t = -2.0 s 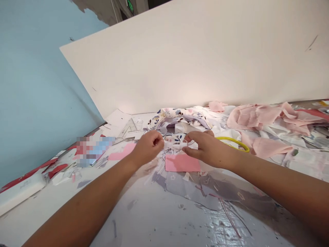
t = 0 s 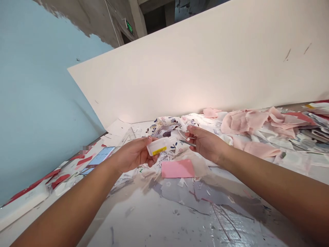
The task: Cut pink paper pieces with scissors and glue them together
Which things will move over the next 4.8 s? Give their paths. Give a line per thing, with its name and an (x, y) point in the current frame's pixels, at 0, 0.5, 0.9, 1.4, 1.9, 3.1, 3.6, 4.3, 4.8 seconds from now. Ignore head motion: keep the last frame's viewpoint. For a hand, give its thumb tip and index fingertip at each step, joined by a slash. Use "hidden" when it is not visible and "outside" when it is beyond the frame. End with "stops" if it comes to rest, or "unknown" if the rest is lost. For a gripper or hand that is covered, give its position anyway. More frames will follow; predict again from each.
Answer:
glue bottle with yellow label: (159, 147) (147, 142) (138, 129) (169, 144) (179, 158) (172, 156) (171, 153) (167, 153) (170, 156)
left hand: (154, 138)/(162, 147) (149, 127)/(150, 140) (143, 118)/(138, 129) (165, 142)/(168, 147) (177, 161)/(183, 164) (171, 160)/(175, 161) (166, 155)/(163, 155) (166, 158)/(160, 154) (172, 163)/(161, 155)
right hand: (188, 126)/(188, 130) (190, 126)/(190, 131) (186, 130)/(186, 139) (185, 132)/(185, 138) unknown

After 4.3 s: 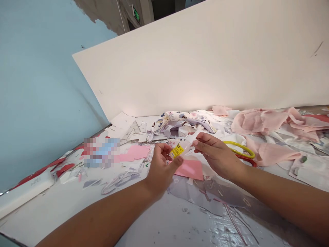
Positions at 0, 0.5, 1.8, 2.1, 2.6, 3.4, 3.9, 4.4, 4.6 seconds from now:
pink paper rectangle: (189, 169) (189, 169) (189, 169) (189, 169) (189, 169) (189, 169) (189, 169) (189, 160) (199, 123)
glue bottle with yellow label: (181, 148) (184, 152) (182, 149) (181, 147) (184, 148) (186, 155) (169, 140) (167, 139) (165, 137)
left hand: (178, 154)/(171, 149) (184, 160)/(172, 150) (181, 157)/(170, 140) (176, 151)/(169, 142) (177, 149)/(171, 146) (181, 157)/(184, 157) (168, 142)/(163, 143) (166, 143)/(161, 142) (164, 142)/(159, 142)
right hand: (194, 142)/(192, 142) (193, 142)/(195, 147) (194, 141)/(196, 145) (193, 141)/(194, 146) (194, 143)/(196, 146) (194, 146)/(196, 147) (189, 150)/(185, 146) (193, 156)/(192, 158) (203, 135)/(202, 134)

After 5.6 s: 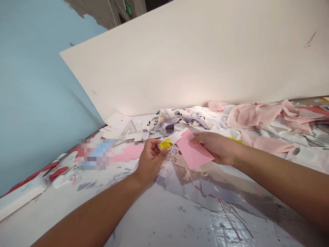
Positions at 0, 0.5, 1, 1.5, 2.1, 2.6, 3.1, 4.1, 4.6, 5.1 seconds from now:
pink paper rectangle: (194, 150) (195, 151) (196, 149) (197, 148) (201, 146) (204, 143) (196, 148) (182, 155) (173, 154) (152, 137)
glue bottle with yellow label: (169, 142) (172, 144) (171, 144) (168, 144) (169, 145) (171, 146) (170, 146) hidden hidden (167, 149)
left hand: (167, 148)/(161, 144) (168, 153)/(165, 145) (164, 154)/(168, 150) (163, 153)/(169, 151) (162, 154)/(169, 156) (162, 156)/(172, 162) (160, 155)/(168, 158) (171, 159)/(173, 153) (169, 156)/(167, 155) (151, 142)/(149, 141)
right hand: (190, 143)/(184, 140) (190, 139)/(183, 140) (192, 136)/(183, 136) (193, 136)/(183, 136) (195, 133)/(188, 134) (195, 132)/(189, 133) unknown

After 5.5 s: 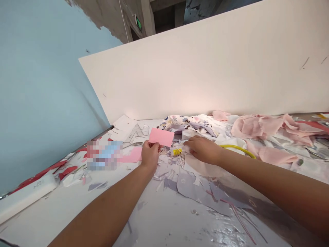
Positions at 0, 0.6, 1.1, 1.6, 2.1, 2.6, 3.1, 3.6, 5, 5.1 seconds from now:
pink paper rectangle: (161, 137) (162, 138) (163, 139) (164, 139) (164, 139) (165, 139) (165, 140) (166, 141) (172, 143) (173, 144)
glue bottle with yellow label: (179, 152) (184, 153) (213, 118) hidden hidden hidden hidden hidden (218, 160) (216, 146)
scissors with yellow and red handles: (234, 149) (234, 149) (234, 149) (234, 149) (255, 146) stops
white fabric piece: (202, 166) (202, 166) (202, 166) (202, 166) (213, 143) (220, 141) hidden hidden (218, 140) (218, 140)
floral print fabric: (189, 124) (189, 124) (189, 124) (189, 124) (194, 124) (199, 124) (200, 123) (197, 121) (202, 122) (202, 122)
left hand: (158, 143)/(156, 142) (160, 143)/(157, 142) (161, 144)/(158, 143) (161, 144)/(159, 143) (162, 145)/(160, 143) (162, 145)/(160, 144) (162, 146)/(160, 145) (162, 146)/(161, 145) (167, 148)/(165, 147) (168, 149)/(167, 147)
right hand: (193, 150)/(186, 148) (196, 155)/(196, 157) (230, 122)/(222, 120) (225, 131)/(224, 122) (214, 141)/(208, 130) (224, 129)/(225, 123) (200, 142)/(200, 146) (205, 139)/(202, 137) (218, 165)/(218, 165) (217, 153)/(216, 154)

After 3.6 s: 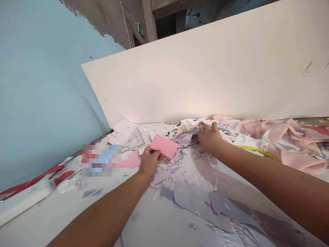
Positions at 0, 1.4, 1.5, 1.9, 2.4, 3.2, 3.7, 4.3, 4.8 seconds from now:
pink paper rectangle: (164, 146) (169, 149) (170, 150) (185, 163) (187, 163) (199, 181) (199, 188) stops
glue bottle with yellow label: hidden (217, 169) (214, 154) (223, 155) (225, 140) (222, 147) (217, 154) stops
left hand: (160, 152)/(158, 150) (164, 154)/(162, 152) (165, 155)/(164, 153) (175, 166)/(175, 164) (178, 167)/(178, 164) (183, 177)/(183, 176) (186, 181)/(186, 179) stops
right hand: (205, 145)/(201, 142) (216, 174)/(217, 173) (216, 161)/(215, 162) (222, 143)/(216, 150) (220, 143)/(217, 138) (223, 144)/(223, 149) (213, 155)/(221, 158) (214, 157)/(221, 158) (214, 153)/(226, 160)

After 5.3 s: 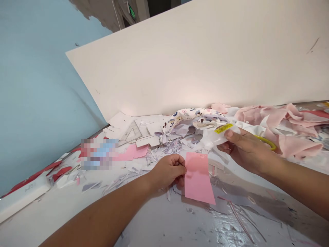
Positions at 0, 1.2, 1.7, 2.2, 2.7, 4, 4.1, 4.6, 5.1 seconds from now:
pink paper rectangle: (198, 178) (198, 177) (197, 173) (194, 164) (194, 165) (195, 168) stops
glue bottle with yellow label: (221, 133) (212, 130) (211, 126) (186, 122) (189, 127) (186, 130) stops
left hand: (184, 172)/(185, 169) (184, 172)/(184, 169) (183, 169)/(182, 166) (180, 164)/(179, 162) stops
right hand: (222, 131)/(227, 138) (221, 127)/(222, 126) (222, 116)/(210, 112) (182, 98)/(188, 114) (183, 109)/(187, 120) (182, 120)/(188, 124) stops

